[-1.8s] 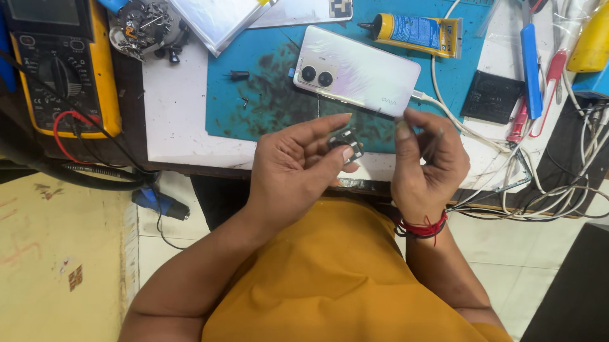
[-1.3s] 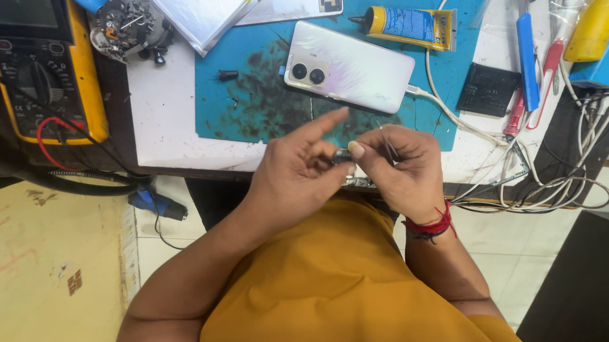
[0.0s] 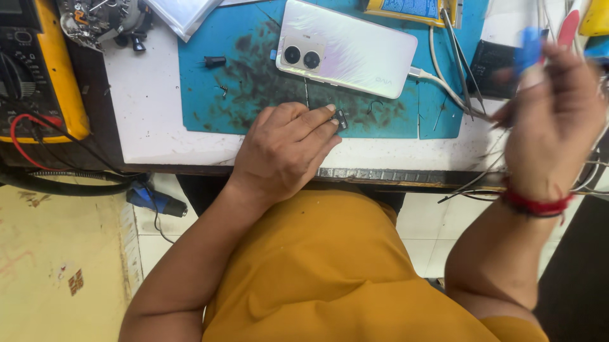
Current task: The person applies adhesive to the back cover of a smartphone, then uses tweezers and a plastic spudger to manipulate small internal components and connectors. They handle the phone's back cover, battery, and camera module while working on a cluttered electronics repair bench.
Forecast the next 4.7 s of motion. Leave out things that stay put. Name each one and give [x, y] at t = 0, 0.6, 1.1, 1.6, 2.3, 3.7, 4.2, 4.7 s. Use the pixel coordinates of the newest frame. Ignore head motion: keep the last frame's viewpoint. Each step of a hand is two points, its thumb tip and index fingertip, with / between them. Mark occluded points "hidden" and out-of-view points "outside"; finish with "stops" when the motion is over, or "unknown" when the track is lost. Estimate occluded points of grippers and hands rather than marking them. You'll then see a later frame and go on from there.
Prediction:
blue utility knife: [528, 52] [423, 121] [416, 158] [384, 154] [416, 128] [394, 151] [421, 117] [425, 92]
left hand: [335, 142]/[334, 123] [340, 135]/[335, 118] [337, 136]/[332, 123] [332, 133]/[334, 122] [337, 137]/[335, 122] [320, 133]/[332, 120] stops
right hand: [537, 82]/[537, 62] [414, 207]/[449, 88] [386, 129]/[384, 113] [361, 125]/[362, 111] [370, 113]/[366, 101] [359, 121]/[359, 112] [369, 104]/[364, 98] [370, 95]/[364, 92]

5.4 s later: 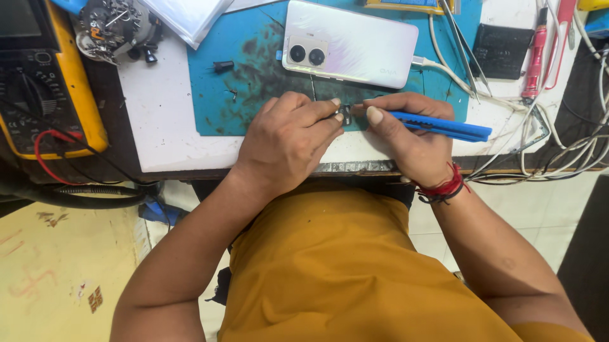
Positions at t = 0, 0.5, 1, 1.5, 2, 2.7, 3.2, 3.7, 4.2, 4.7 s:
blue utility knife: [428, 123] [448, 151] [343, 134] [377, 133] [440, 110] [426, 106] [398, 21] [361, 7] outside [392, 15]
small black phone component: [344, 114] [344, 110] [331, 108] [340, 91] [280, 81] [278, 82] [278, 82] [278, 82] hidden hidden
left hand: [339, 132]/[338, 118] [341, 132]/[334, 121] [333, 134]/[333, 112] [334, 127]/[335, 108] [282, 110]/[276, 101] [363, 130]/[368, 98] [342, 112]/[340, 86] [308, 97]/[282, 32] [310, 71]/outside [313, 70]/outside
right hand: [375, 111]/[370, 104] [401, 107]/[385, 109] [343, 124]/[343, 90] [361, 101]/[379, 103] [401, 104]/[408, 98] [420, 102]/[425, 78] [374, 74]/outside [363, 78]/outside [363, 79]/outside [379, 57]/outside

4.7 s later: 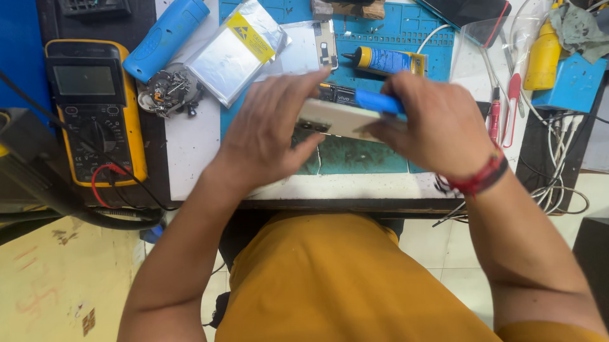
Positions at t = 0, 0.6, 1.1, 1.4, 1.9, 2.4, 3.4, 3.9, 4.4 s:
pearly white phone back cover with black inside: [344, 118] [326, 160] [235, 148] [244, 153] [217, 163] stops
blue utility knife: [378, 102] [415, 215] [379, 167] [366, 170] [370, 175] [314, 107] [356, 86] [434, 66] [434, 66]
metal tweezers: [433, 116] [433, 116] [433, 116] [433, 116] [433, 116] [433, 116] [427, 109] [424, 106] [413, 119]
left hand: [319, 138]/[322, 72] [291, 183]/[287, 181] [216, 183]/[213, 183] [225, 182]/[211, 173] [314, 197]/[305, 186] [325, 185]/[320, 177] [323, 184]/[321, 177] [321, 188]/[329, 180] [324, 147]/[297, 104]
right hand: [368, 131]/[391, 95] [386, 186]/[395, 178] [361, 166]/[376, 148] [358, 173]/[368, 160] [361, 166]/[376, 161] [318, 108]/[335, 95] [369, 90]/[380, 83] [427, 126]/[440, 122] [395, 121]/[398, 104]

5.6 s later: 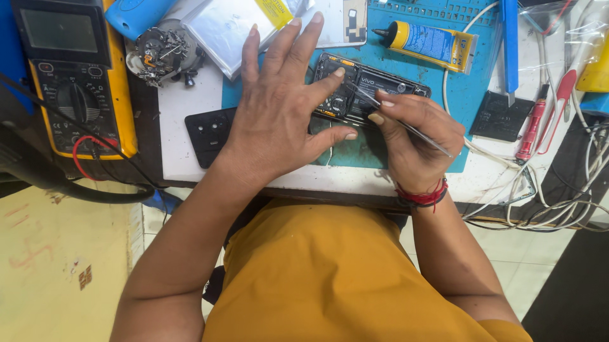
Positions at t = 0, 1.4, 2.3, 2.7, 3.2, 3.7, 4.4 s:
metal tweezers: [402, 122] [411, 93] [426, 93] [474, 97] [550, 102] [396, 107] [395, 101]
left hand: [354, 140]/[337, 77] [339, 141]/[316, 85] [350, 144]/[325, 87] [356, 143]/[324, 87] [309, 151]/[286, 117] [264, 170]/[250, 154] [260, 165]/[255, 155]
right hand: [374, 113]/[383, 106] [391, 86]/[395, 80] [407, 85]/[410, 79] [463, 89]/[460, 84] [544, 82]/[545, 77] [373, 108]/[379, 93] [374, 101]/[379, 91]

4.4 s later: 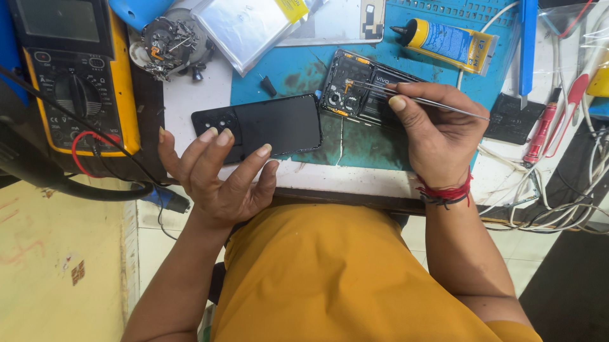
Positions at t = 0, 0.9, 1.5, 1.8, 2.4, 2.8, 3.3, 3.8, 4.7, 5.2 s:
metal tweezers: [421, 100] [421, 98] [424, 97] [427, 95] [399, 182] [476, 170] [436, 140] [391, 129] stops
left hand: [273, 163]/[268, 152] [273, 160]/[270, 150] [272, 159]/[270, 149] [272, 158]/[270, 148] [335, 196]/[327, 182] [347, 209]/[322, 206] [353, 188]/[318, 189] [351, 176]/[325, 182] [345, 140]/[325, 113] [364, 140]/[327, 79]
right hand: [395, 99]/[401, 88] [397, 99]/[402, 88] [399, 97]/[407, 84] [401, 95]/[409, 87] [370, 188]/[371, 180] [447, 161]/[438, 168] [422, 140]/[427, 125] [373, 122]/[385, 110] [374, 127]/[382, 117] [372, 126]/[386, 116]

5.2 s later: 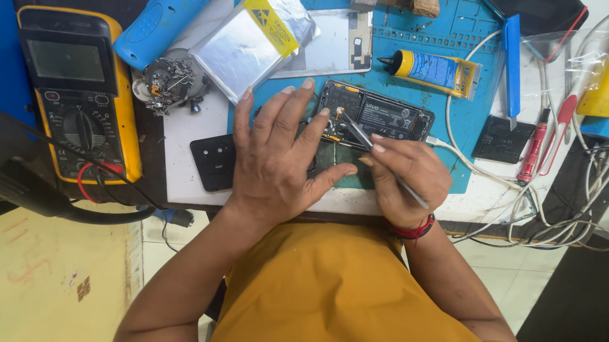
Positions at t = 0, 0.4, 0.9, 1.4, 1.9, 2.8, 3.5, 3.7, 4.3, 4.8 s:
metal tweezers: [384, 161] [402, 175] [421, 187] [406, 162] [389, 161] [375, 165] [377, 163] [397, 160] [415, 120] [411, 117]
left hand: [357, 169]/[321, 113] [343, 167]/[339, 144] [334, 201]/[318, 201] [351, 214]/[344, 202] [352, 222]/[329, 218] [349, 176]/[318, 112] [356, 182]/[322, 104] [360, 181]/[321, 106] [365, 177]/[330, 116] [366, 180]/[325, 114]
right hand: [365, 155]/[378, 147] [387, 171]/[394, 161] [437, 185]/[424, 179] [389, 156]/[401, 145] [367, 150]/[376, 139] [361, 160]/[360, 146] [362, 158]/[366, 145] [374, 150]/[388, 138] [384, 112]/[385, 106] [381, 111]/[383, 106]

